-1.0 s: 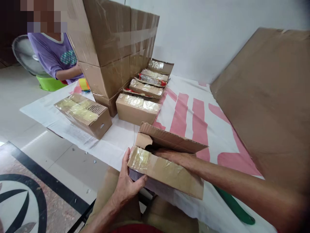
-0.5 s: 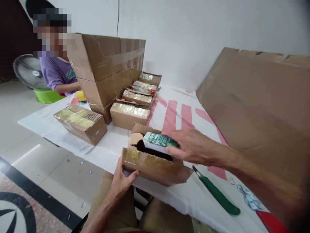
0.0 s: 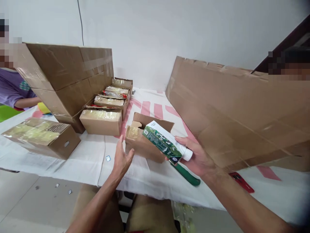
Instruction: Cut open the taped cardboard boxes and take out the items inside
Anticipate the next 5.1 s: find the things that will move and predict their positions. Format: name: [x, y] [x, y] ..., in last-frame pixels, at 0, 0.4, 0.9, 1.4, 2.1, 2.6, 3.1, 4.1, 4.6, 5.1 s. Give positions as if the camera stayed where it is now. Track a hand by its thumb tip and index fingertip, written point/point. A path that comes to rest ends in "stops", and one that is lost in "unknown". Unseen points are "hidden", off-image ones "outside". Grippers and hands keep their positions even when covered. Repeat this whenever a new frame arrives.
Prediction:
green and white toothpaste pack: [166, 142] [147, 166] [132, 158] hidden [96, 138] [100, 134] [104, 127] [106, 118] stops
small blue-edged white label: [108, 158] [108, 158] [108, 158] [108, 158] [108, 158] [108, 158] [108, 158] [108, 158] [115, 164] outside
left hand: [133, 148]/[125, 134] [131, 169]/[126, 141] [119, 155]/[117, 136] [16, 114]/[36, 83] [92, 139]/[91, 134] [97, 141]/[89, 136] [104, 131]/[100, 127] [99, 147]/[102, 144] [99, 161]/[102, 157] [114, 167]/[114, 162]
right hand: [171, 137]/[165, 141] [151, 149]/[141, 161] [150, 165]/[152, 140] [128, 135]/[140, 85] [108, 142]/[108, 133] [111, 139]/[120, 129] [111, 131]/[121, 123] [109, 147]/[105, 144] [116, 161]/[112, 162] [195, 227]/outside

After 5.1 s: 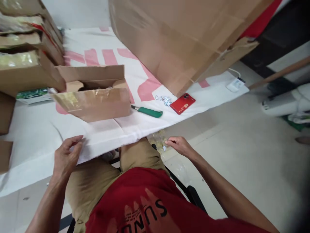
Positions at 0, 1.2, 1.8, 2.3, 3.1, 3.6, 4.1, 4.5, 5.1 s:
small taped cardboard box: [94, 96] [28, 109] [19, 100] outside stops
taped cardboard box with torn corrugated patch: [5, 155] [5, 155] [5, 155] [5, 155] [109, 121] [108, 122] [113, 121] [112, 121] [112, 118]
green utility knife: [148, 111] [148, 111] [148, 111] [148, 111] [148, 111] [148, 111] [147, 111] [146, 110] [151, 97]
left hand: [82, 142]/[82, 137] [20, 133]/[17, 135] [46, 116]/[30, 113] outside [57, 146]/[52, 139] [55, 129]/[39, 112] [64, 131]/[41, 111] [64, 138]/[37, 117] [55, 130]/[49, 116]
right hand: [165, 141]/[167, 146] [78, 114]/[69, 95] [65, 109]/[60, 96] [19, 135]/[13, 125] [112, 97]/[108, 97] [99, 92]/[97, 95] [76, 98]/[79, 104] [135, 102]/[135, 102] [146, 95]/[144, 95]

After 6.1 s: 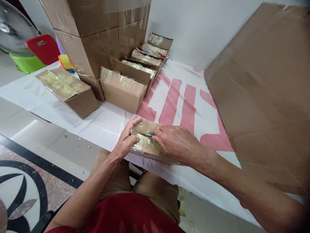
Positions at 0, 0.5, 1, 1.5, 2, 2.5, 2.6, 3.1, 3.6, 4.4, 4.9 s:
taped cardboard box with torn corrugated patch: [154, 142] [159, 143] [168, 148] [177, 153] [185, 160] [184, 160] [179, 159] [180, 162] [171, 157] [173, 165] [173, 165]
green utility knife: [153, 134] [164, 138] [179, 144] [202, 154] [225, 163] [250, 173] [222, 164] [200, 163] stops
scrap of clear tape: hidden hidden hidden hidden hidden hidden hidden hidden [181, 164] [245, 184] [194, 221]
left hand: [137, 141]/[142, 120] [138, 141]/[142, 121] [146, 143]/[150, 125] [152, 145]/[156, 128] [160, 148]/[163, 131] [157, 149]/[160, 133] [153, 148]/[155, 131] [164, 165]/[173, 134] [172, 172]/[170, 144] [211, 203]/[211, 203] [206, 227]/[194, 216]
right hand: [156, 136]/[157, 137] [178, 142]/[172, 146] [196, 147]/[188, 151] unknown

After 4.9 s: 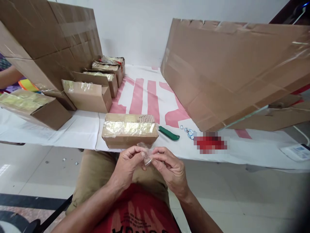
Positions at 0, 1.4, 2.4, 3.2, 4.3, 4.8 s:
taped cardboard box with torn corrugated patch: [130, 131] [130, 131] [130, 131] [129, 125] [130, 125] [137, 129]
purple tissue pack: hidden hidden hidden [130, 126] [129, 129] [125, 109]
scrap of clear tape: [146, 154] [142, 169] hidden hidden hidden hidden
left hand: [149, 151]/[148, 153] [138, 166]/[145, 165] [146, 180]/[143, 175] [107, 137]/[103, 138] [115, 139]/[99, 123] [122, 136]/[119, 131]
right hand: [153, 159]/[149, 159] [149, 167]/[142, 173] [191, 185]/[184, 177] [154, 136]/[156, 133] [136, 132]/[137, 131] [137, 104]/[134, 107]

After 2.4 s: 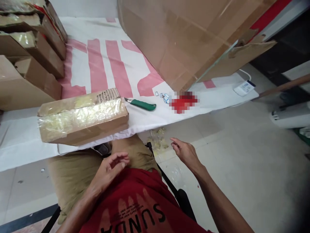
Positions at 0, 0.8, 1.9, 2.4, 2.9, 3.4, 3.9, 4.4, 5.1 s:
small taped cardboard box: [27, 83] [27, 83] [27, 83] [27, 83] [27, 83] [18, 74] [27, 46] [13, 33] outside
taped cardboard box with torn corrugated patch: [83, 118] [80, 113] [88, 111] [105, 112] [95, 70] [102, 73] stops
purple tissue pack: hidden [86, 113] [96, 115] [58, 89] [104, 86] [82, 127] [77, 119] [73, 112] [62, 119]
left hand: [129, 164]/[128, 157] [57, 139]/[51, 142] [76, 135]/[41, 122] [88, 128]/[84, 122] [83, 96]/[62, 82] [44, 85]/[7, 85] [53, 59]/[24, 58] [44, 58]/[25, 55] [48, 128]/[57, 126]
right hand: [175, 145]/[168, 141] [121, 116]/[122, 112] [107, 116]/[107, 114] [76, 75]/[75, 82] [130, 75]/[117, 66] [103, 115]/[97, 120] unknown

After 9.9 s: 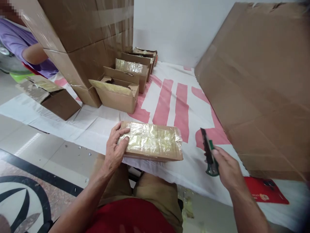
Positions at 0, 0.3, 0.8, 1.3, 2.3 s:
cardboard box with yellowish tape: [151, 140] [149, 140] [140, 140] [144, 140] [150, 144]
green utility knife: [210, 153] [182, 144] [144, 135] [149, 136] [194, 157]
left hand: [126, 137]/[129, 131] [124, 140]/[129, 129] [124, 142]/[128, 129] [123, 142]/[127, 128] [123, 150]/[118, 138]
right hand: [210, 148]/[204, 147] [180, 142]/[173, 136] [151, 136]/[148, 136] [162, 136]/[159, 142] [193, 153]/[189, 153]

